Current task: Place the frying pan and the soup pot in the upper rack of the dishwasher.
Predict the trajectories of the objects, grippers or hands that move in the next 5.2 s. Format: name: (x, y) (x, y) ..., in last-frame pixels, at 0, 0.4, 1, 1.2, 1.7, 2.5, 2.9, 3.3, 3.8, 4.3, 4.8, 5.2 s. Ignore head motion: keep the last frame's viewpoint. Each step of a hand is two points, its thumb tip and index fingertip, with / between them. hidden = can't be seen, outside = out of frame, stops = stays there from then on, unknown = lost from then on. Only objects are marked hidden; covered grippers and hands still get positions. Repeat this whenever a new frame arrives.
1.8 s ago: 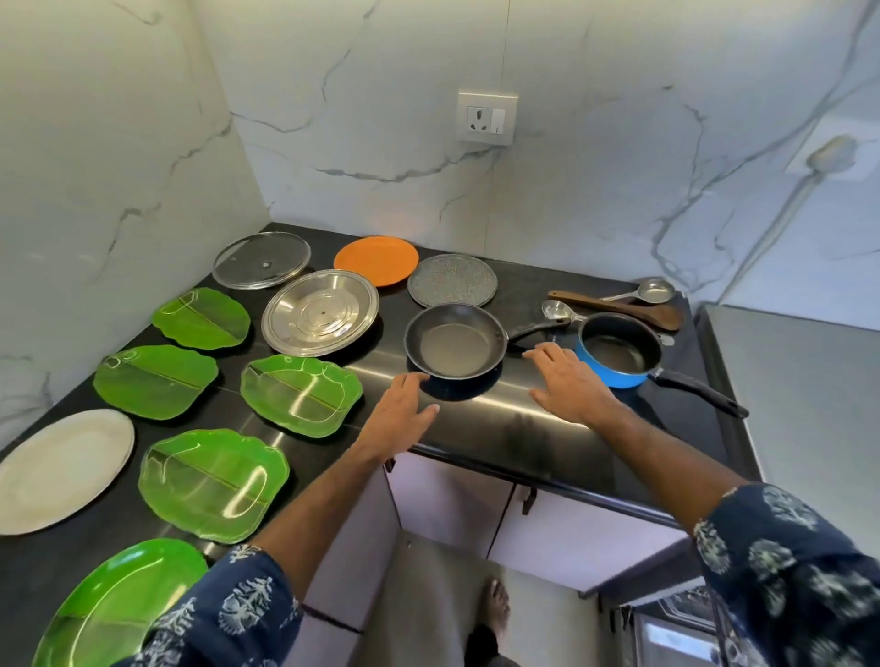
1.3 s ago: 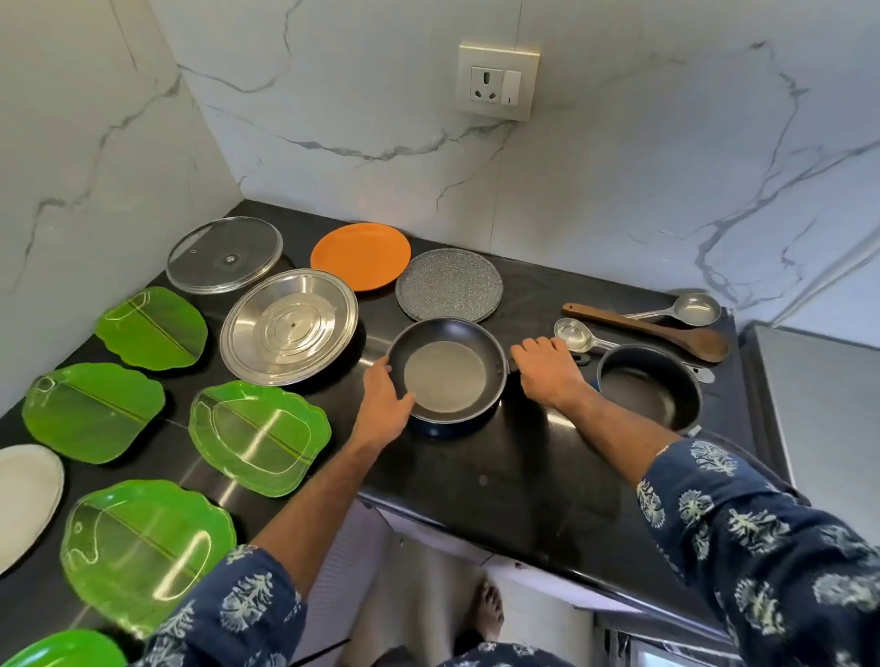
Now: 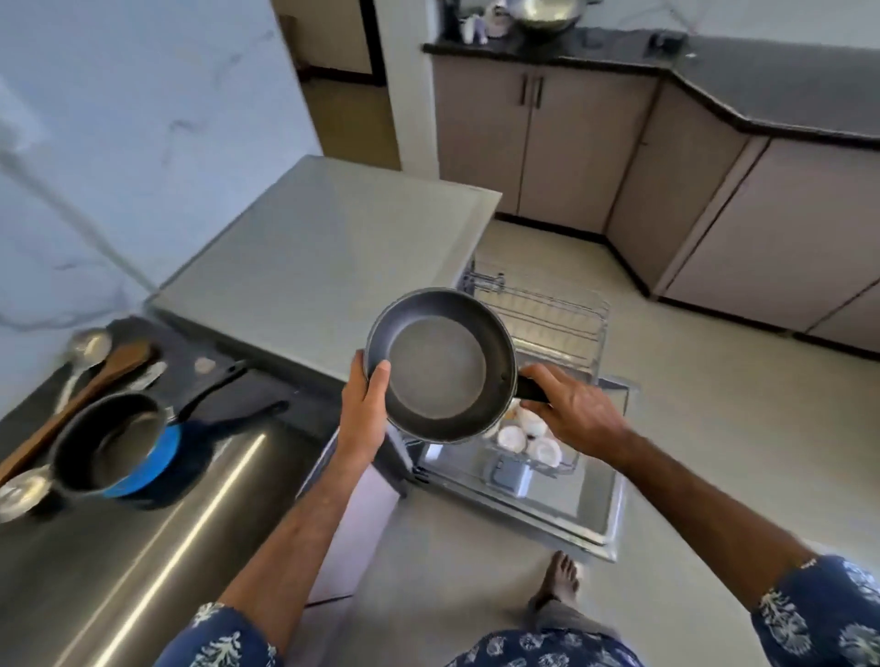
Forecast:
black frying pan: (440, 364) (527, 349) (468, 320) (464, 316) (460, 316) (468, 307) stops
blue saucepan: (117, 446) (117, 446) (117, 446) (117, 446) (117, 446) (117, 446) (117, 446) (117, 446) (128, 440) (191, 387) (509, 342) (522, 372)
left hand: (384, 361)/(385, 345) (496, 356)/(487, 350) (454, 347)/(438, 338) (451, 342)/(435, 333) (454, 337)/(438, 330) (482, 355)/(470, 337) (464, 379)/(458, 348) (256, 487)/(228, 458) (126, 514)/(92, 499) (123, 423)/(124, 413) (467, 328)/(470, 326) (500, 347)/(502, 355)
right hand: (522, 405)/(521, 377) (583, 372)/(581, 364) (507, 340)/(507, 333) (503, 333)/(500, 325) (501, 326)/(500, 318) (517, 337)/(513, 312) (473, 357)/(455, 327) (310, 416)/(276, 390) (207, 406)/(206, 385) (285, 391)/(289, 381) (577, 348)/(583, 352) (570, 373)/(575, 378)

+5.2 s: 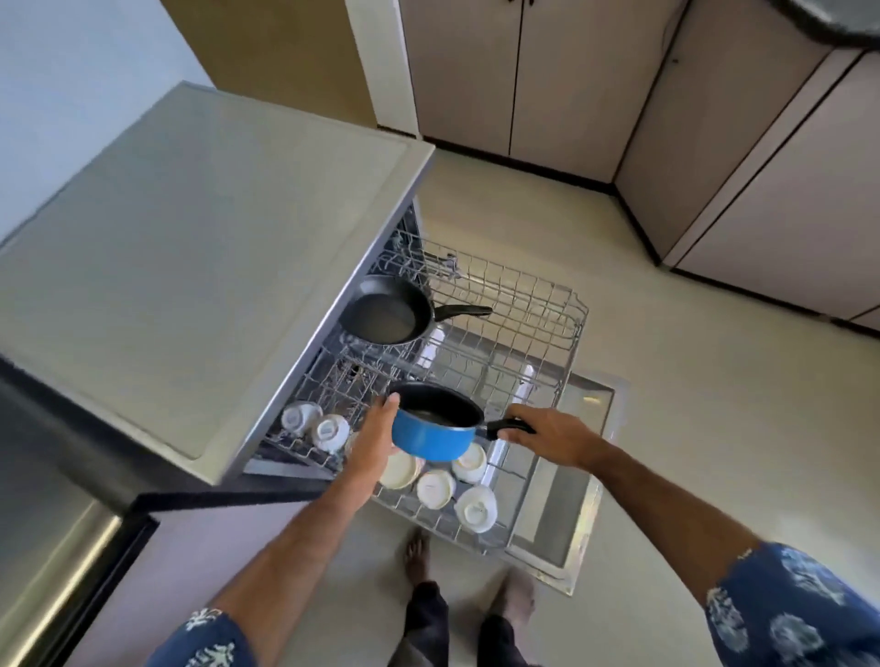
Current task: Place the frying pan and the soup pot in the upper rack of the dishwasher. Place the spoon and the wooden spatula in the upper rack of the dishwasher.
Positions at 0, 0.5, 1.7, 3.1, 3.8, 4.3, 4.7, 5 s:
blue saucepan: (435, 421) (435, 376) (473, 390) (436, 376) (438, 385) stops
left hand: (395, 395)/(408, 397) (415, 352)/(413, 351) (463, 399)/(447, 367) (424, 373)/(410, 346) (285, 454)/(263, 394) outside outside outside
right hand: (498, 430)/(510, 430) (486, 389)/(494, 392) (506, 415)/(495, 399) (469, 406)/(462, 374) (331, 407)/(300, 351) outside outside outside

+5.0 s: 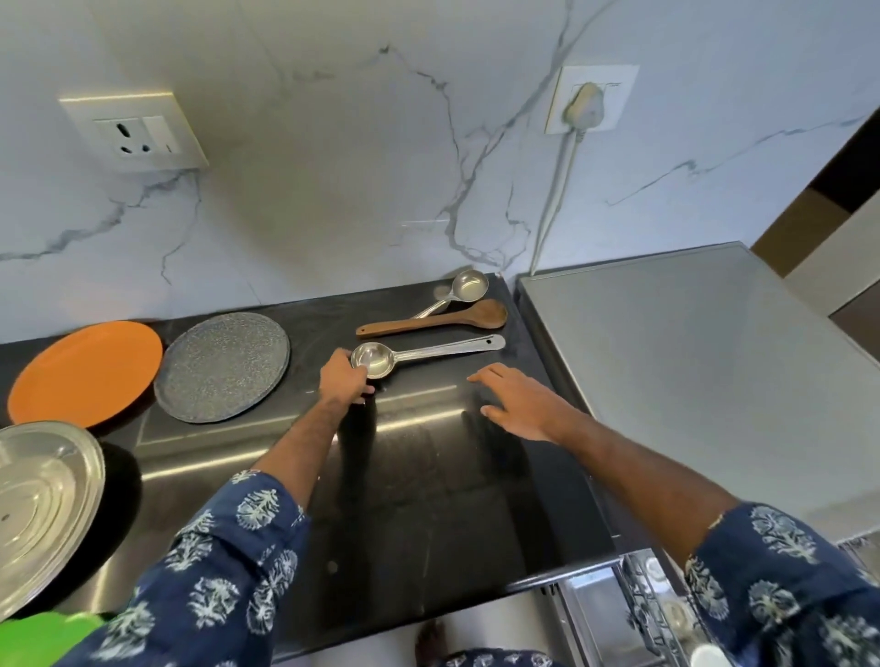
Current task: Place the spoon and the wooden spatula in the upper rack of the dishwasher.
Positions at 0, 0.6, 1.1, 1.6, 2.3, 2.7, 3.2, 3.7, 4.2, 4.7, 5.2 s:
long steel ladle: (417, 353) (507, 397) (597, 460) (696, 526) outside outside outside outside outside outside outside
wooden spoon: (437, 320) (437, 320) (437, 331) (564, 382) outside outside outside outside outside outside outside
left hand: (358, 371)/(354, 359) (446, 313)/(453, 312) (436, 334)/(440, 318) (566, 399)/(567, 387) outside outside outside outside outside outside outside
right hand: (483, 409)/(471, 377) (486, 368)/(473, 373) (589, 408)/(573, 414) (696, 470)/(701, 457) outside outside outside outside outside outside outside

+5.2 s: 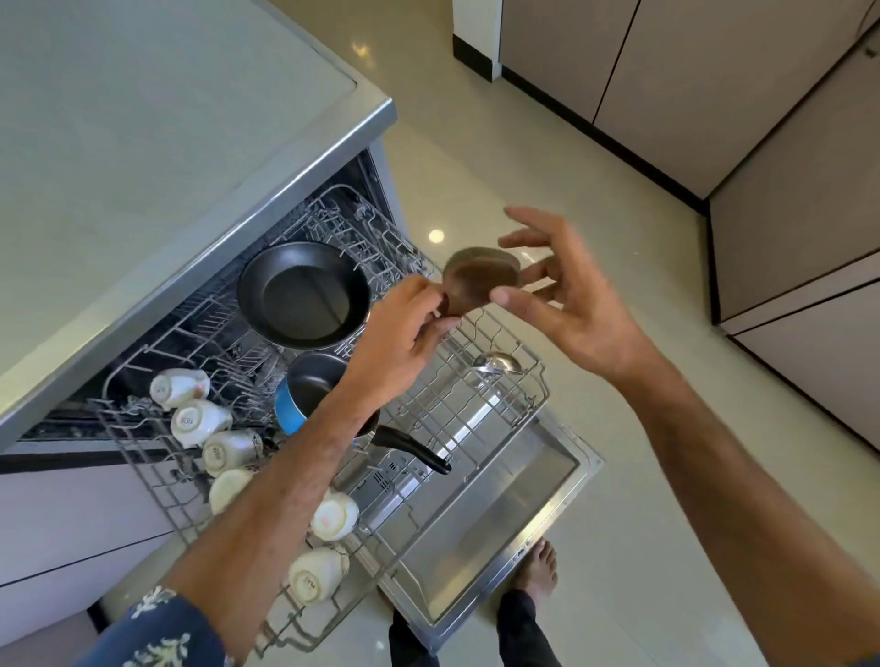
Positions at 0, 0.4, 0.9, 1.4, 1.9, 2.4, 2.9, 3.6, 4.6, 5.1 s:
wooden spoon: (472, 282) (529, 285) (469, 316) (452, 337) hidden hidden hidden hidden (452, 342) (452, 342)
short steel ladle: outside outside outside outside outside outside outside outside (63, 460) (379, 599)
left hand: (453, 321)/(453, 318) (435, 326)/(443, 282) (427, 371)/(421, 319) (428, 377)/(421, 325) (328, 417)/(336, 357) outside outside outside outside (269, 640)/(293, 628)
right hand: (498, 288)/(510, 217) (556, 251)/(545, 251) (463, 293)/(459, 295) (464, 326)/(458, 326) (377, 371)/(354, 330) outside outside outside outside (400, 617)/(393, 568)

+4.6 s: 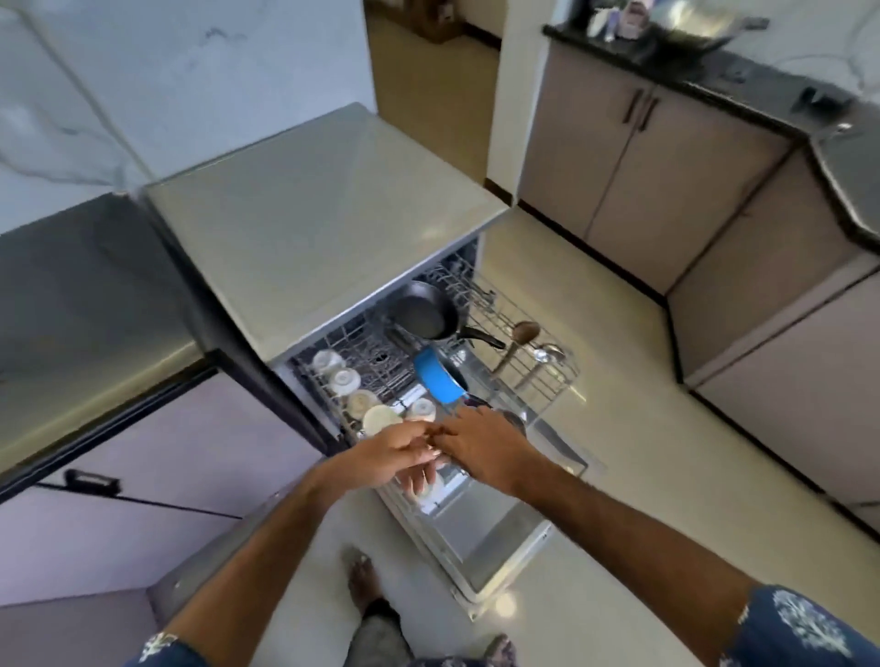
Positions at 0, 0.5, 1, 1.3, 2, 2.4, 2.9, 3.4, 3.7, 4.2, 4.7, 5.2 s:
short steel ladle: (352, 351) (522, 420) (526, 343) (536, 283) (495, 306) (498, 300) (492, 304) (497, 301) stops
upper wire dishwasher rack: (433, 374) (433, 374) (433, 374) (433, 374) (433, 374) (433, 374) (433, 374) (433, 374) (433, 374) (433, 374) (431, 374) (415, 342)
left hand: (434, 454)/(446, 442) (468, 435)/(483, 427) (482, 393)/(478, 379) (502, 425)/(489, 408) (516, 444)/(502, 437) (516, 444)/(502, 440) (516, 445)/(503, 441) (517, 443)/(505, 443) (517, 443)/(506, 442) (517, 473)/(526, 462) (500, 457)/(501, 459) (464, 420)/(467, 424)
right hand: (442, 449)/(427, 434) (548, 399)/(540, 387) (550, 328)/(533, 318) (549, 268)/(542, 264) (501, 304)/(502, 292) (509, 292)/(511, 284) (495, 304)/(497, 292) (496, 306)/(502, 296) (522, 326)/(520, 313) (544, 425)/(553, 421) (538, 404)/(531, 409) (502, 373)/(497, 378)

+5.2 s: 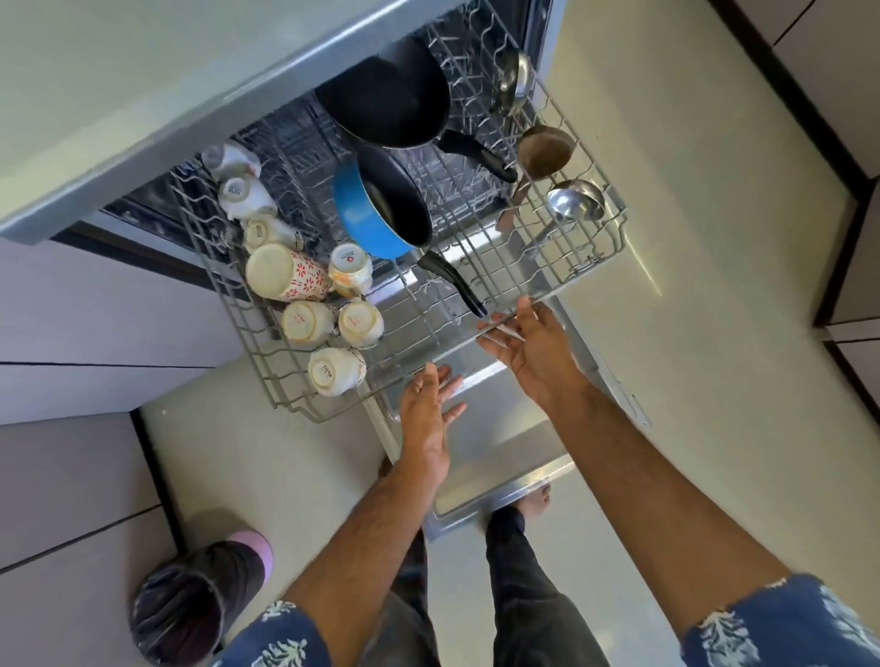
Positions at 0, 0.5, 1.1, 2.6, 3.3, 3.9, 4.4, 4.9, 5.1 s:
upper wire dishwasher rack: (392, 206) (371, 156) (346, 136) (353, 128) stops
lower wire dishwasher rack: hidden hidden (402, 208) (402, 208) (407, 199) (439, 249) (457, 277) (460, 288) (463, 293)
left hand: (432, 365)/(442, 366) (398, 305)/(410, 309) (347, 213)/(372, 236) (381, 248)/(374, 225) (362, 270)/(368, 253) (411, 337)/(417, 323) (430, 376)/(436, 362) (439, 393)/(444, 379) (443, 404)/(451, 389)
right hand: (519, 299)/(510, 303) (482, 245)/(478, 250) (428, 153)/(437, 165) (448, 233)/(444, 230) (404, 227)/(401, 223) (449, 294)/(446, 294) (473, 333)/(470, 330) (484, 354)/(478, 353) (489, 364)/(484, 363)

